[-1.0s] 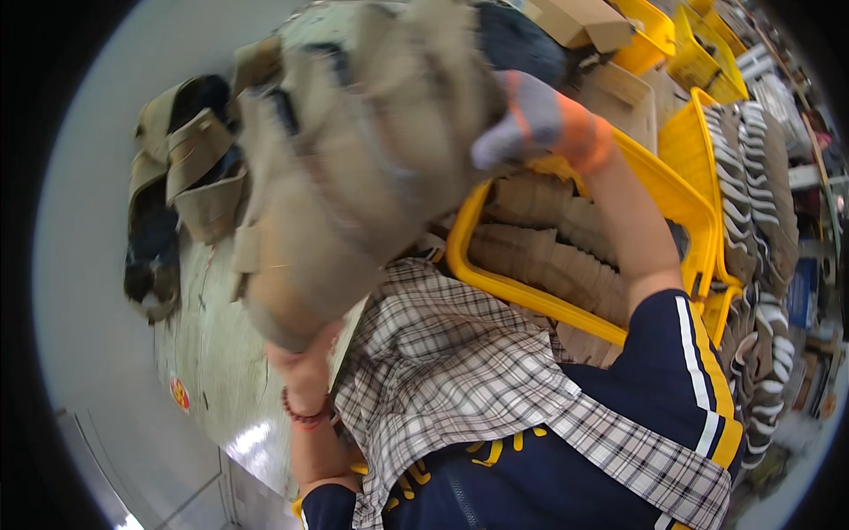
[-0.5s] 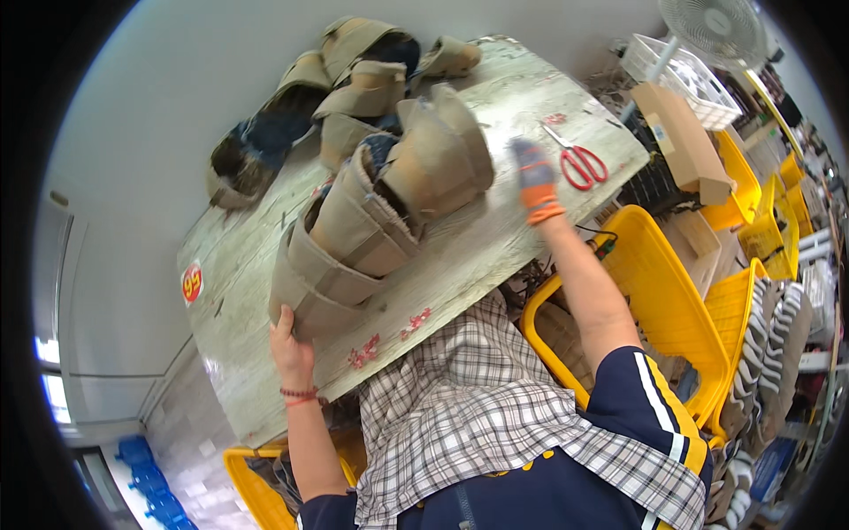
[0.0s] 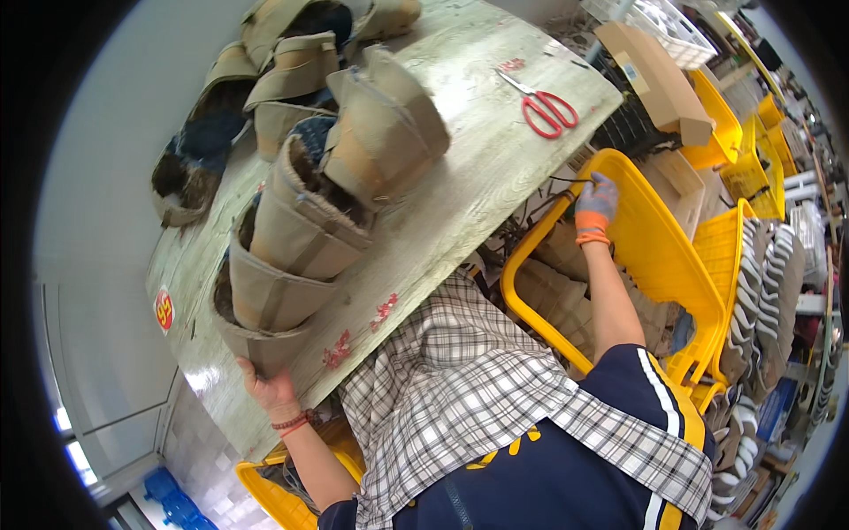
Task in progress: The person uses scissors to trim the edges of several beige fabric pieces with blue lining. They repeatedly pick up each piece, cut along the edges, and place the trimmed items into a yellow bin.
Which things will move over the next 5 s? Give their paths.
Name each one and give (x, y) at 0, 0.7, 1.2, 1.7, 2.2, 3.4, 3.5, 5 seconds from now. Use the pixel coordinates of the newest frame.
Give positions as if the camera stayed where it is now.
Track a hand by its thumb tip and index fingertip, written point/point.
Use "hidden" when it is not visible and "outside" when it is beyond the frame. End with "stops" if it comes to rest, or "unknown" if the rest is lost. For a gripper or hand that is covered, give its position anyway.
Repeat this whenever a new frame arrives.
beige fabric shoe upper with blue lining: (259, 342) (269, 342) (211, 346) (183, 354) (206, 362) (241, 400) (238, 401) (223, 376)
green electric scissors: hidden hidden (620, 199) (741, 249) (488, 207) (339, 407) (337, 407) (280, 385)
left hand: (239, 360)/(246, 335) (267, 370)/(258, 342) (224, 419)/(206, 398) (184, 417)/(177, 393) (188, 418)/(180, 404) (222, 455)/(212, 430) (223, 458)/(212, 431) (293, 401)/(282, 399)
right hand: (585, 180)/(595, 166) (599, 192)/(608, 178) (639, 198)/(640, 203) (679, 297)/(692, 264) (512, 277)/(519, 219) (381, 419)/(342, 400) (380, 421)/(341, 400) (311, 425)/(310, 379)

